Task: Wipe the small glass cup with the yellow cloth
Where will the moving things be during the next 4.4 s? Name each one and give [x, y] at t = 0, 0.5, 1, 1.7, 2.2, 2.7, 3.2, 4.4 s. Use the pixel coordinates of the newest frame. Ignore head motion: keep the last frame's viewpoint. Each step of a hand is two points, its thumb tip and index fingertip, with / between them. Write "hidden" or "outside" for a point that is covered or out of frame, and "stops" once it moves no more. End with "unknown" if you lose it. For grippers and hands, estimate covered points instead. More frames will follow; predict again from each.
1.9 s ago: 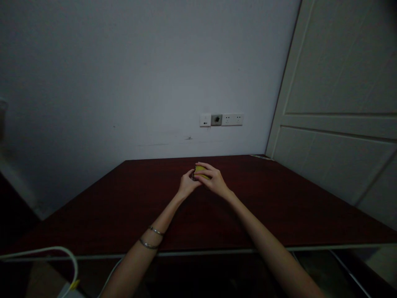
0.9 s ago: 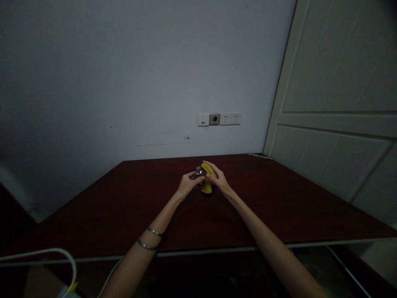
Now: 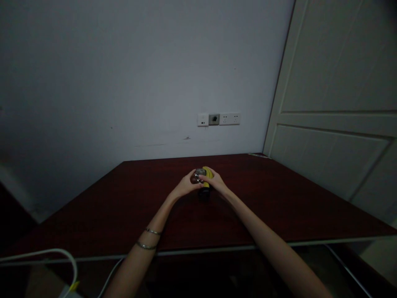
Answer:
right hand: [200, 176]/[203, 167] [199, 177]/[203, 164] [201, 168]/[197, 165] [197, 171]/[193, 166] [197, 173]/[193, 169] [200, 166]/[197, 163] [199, 173]/[196, 168] [199, 179]/[195, 176]

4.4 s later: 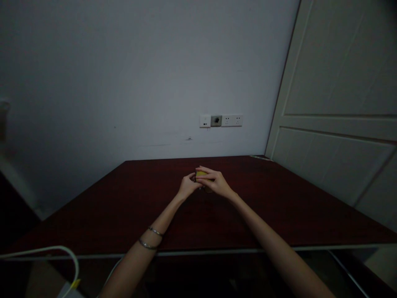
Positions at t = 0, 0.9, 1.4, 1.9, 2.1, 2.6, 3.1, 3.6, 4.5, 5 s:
yellow cloth: [202, 176] [208, 182] [205, 178] [208, 178] [209, 179] [209, 179] [207, 184] [208, 185] [208, 181] [205, 179]
left hand: [204, 183]/[202, 175] [205, 184]/[201, 171] [201, 178]/[201, 177] [198, 177]/[198, 171] [203, 184]/[196, 167] [206, 187]/[202, 172] [205, 184]/[199, 172] [206, 186]/[198, 171] [206, 186]/[200, 171] [206, 186]/[202, 172]
right hand: [200, 181]/[196, 177] [206, 168]/[203, 165] [199, 188]/[204, 165] [203, 179]/[205, 167] [204, 177]/[204, 170] [203, 177]/[203, 171] [206, 174]/[204, 169] [207, 175]/[205, 170] [202, 178]/[198, 176] [201, 181]/[195, 177]

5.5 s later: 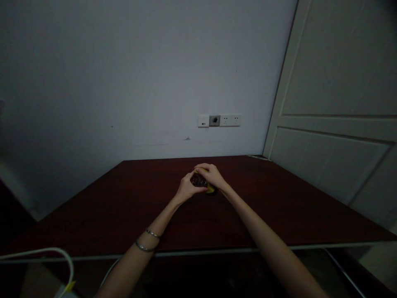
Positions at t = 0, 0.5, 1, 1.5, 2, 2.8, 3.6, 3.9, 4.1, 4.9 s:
yellow cloth: [209, 184] [204, 180] [206, 183] [205, 182] [204, 183] [205, 178] [207, 178] [206, 176] [210, 185] [209, 184]
left hand: [206, 189]/[199, 171] [204, 186]/[199, 171] [205, 184]/[201, 174] [203, 181]/[201, 172] [203, 180]/[201, 173] [198, 177]/[200, 175] [205, 188]/[200, 172] [204, 189]/[197, 170] [206, 193]/[199, 170] [207, 192]/[201, 170]
right hand: [198, 169]/[194, 169] [200, 176]/[195, 173] [205, 170]/[201, 167] [206, 168]/[202, 165] [205, 172]/[201, 168] [198, 181]/[202, 164] [203, 174]/[199, 170] [201, 175]/[197, 171] [203, 168]/[199, 168] [200, 168]/[196, 169]

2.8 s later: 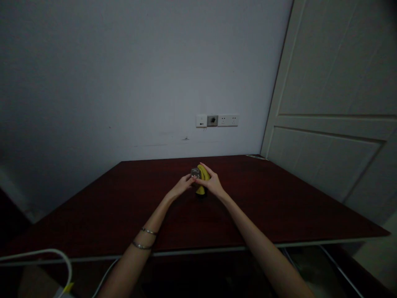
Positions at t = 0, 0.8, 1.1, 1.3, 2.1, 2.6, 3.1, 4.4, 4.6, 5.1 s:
yellow cloth: [203, 178] [204, 178] [204, 176] [208, 185] [207, 183] [199, 175] [202, 181] stops
left hand: [196, 177]/[198, 175] [203, 187]/[198, 171] [202, 188]/[195, 169] [204, 192]/[197, 169] [205, 192]/[199, 170] [202, 184]/[199, 174] [201, 183]/[197, 173] [198, 178]/[199, 179] [195, 176]/[199, 181] [202, 189]/[199, 175]
right hand: [196, 180]/[200, 163] [200, 173]/[197, 169] [199, 175]/[195, 171] [200, 168]/[197, 168] [198, 168]/[194, 168] [197, 176]/[192, 174] [200, 168]/[196, 165] [195, 190]/[198, 165] [195, 187]/[199, 164] [197, 179]/[199, 167]

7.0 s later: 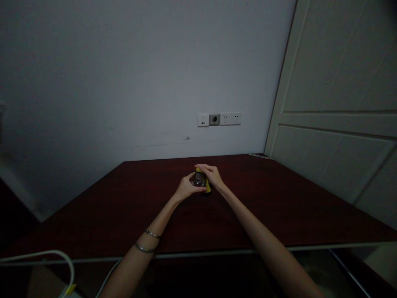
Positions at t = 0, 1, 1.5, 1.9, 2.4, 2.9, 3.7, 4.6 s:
small clear glass cup: [199, 180] [196, 180] [195, 177] [199, 179] [194, 180] [192, 178] [191, 180] [200, 181]
yellow cloth: [207, 181] [201, 177] [203, 179] [208, 182] [204, 183] [204, 185] [202, 187] [196, 187]
left hand: [206, 190]/[202, 175] [205, 185]/[202, 179] [204, 183]/[202, 178] [202, 184]/[203, 181] [190, 171]/[201, 180] [184, 170]/[198, 178] [183, 170]/[198, 181] [193, 174]/[204, 181]
right hand: [200, 167]/[196, 167] [199, 179]/[194, 176] [202, 176]/[197, 173] [207, 171]/[207, 164] [202, 174]/[200, 170] [202, 176]/[201, 172] [206, 191]/[200, 179] [200, 199]/[191, 188]

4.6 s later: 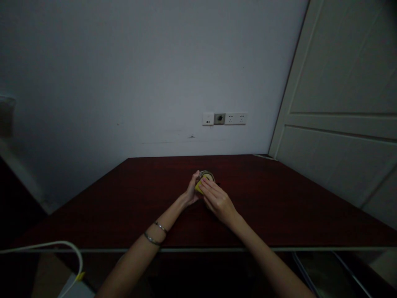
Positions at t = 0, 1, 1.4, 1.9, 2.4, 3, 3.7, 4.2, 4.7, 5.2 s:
yellow cloth: [203, 185] [217, 194] [211, 190] [204, 190] [206, 187] [217, 191] [209, 190] [205, 185] [214, 187] [209, 186]
left hand: [198, 172]/[209, 179] [194, 170]/[209, 184] [189, 169]/[204, 180] [193, 169]/[207, 178] [200, 174]/[211, 184] [202, 176]/[213, 185] [191, 169]/[205, 182] [201, 174]/[212, 184] [203, 174]/[213, 188] [195, 171]/[208, 186]
right hand: [206, 196]/[197, 185] [218, 183]/[213, 174] [214, 195]/[208, 184] [209, 201]/[200, 191] [209, 191]/[200, 179] [219, 179]/[213, 171] [213, 195]/[207, 184] [208, 196]/[198, 185] [217, 187]/[210, 175] [211, 198]/[203, 186]

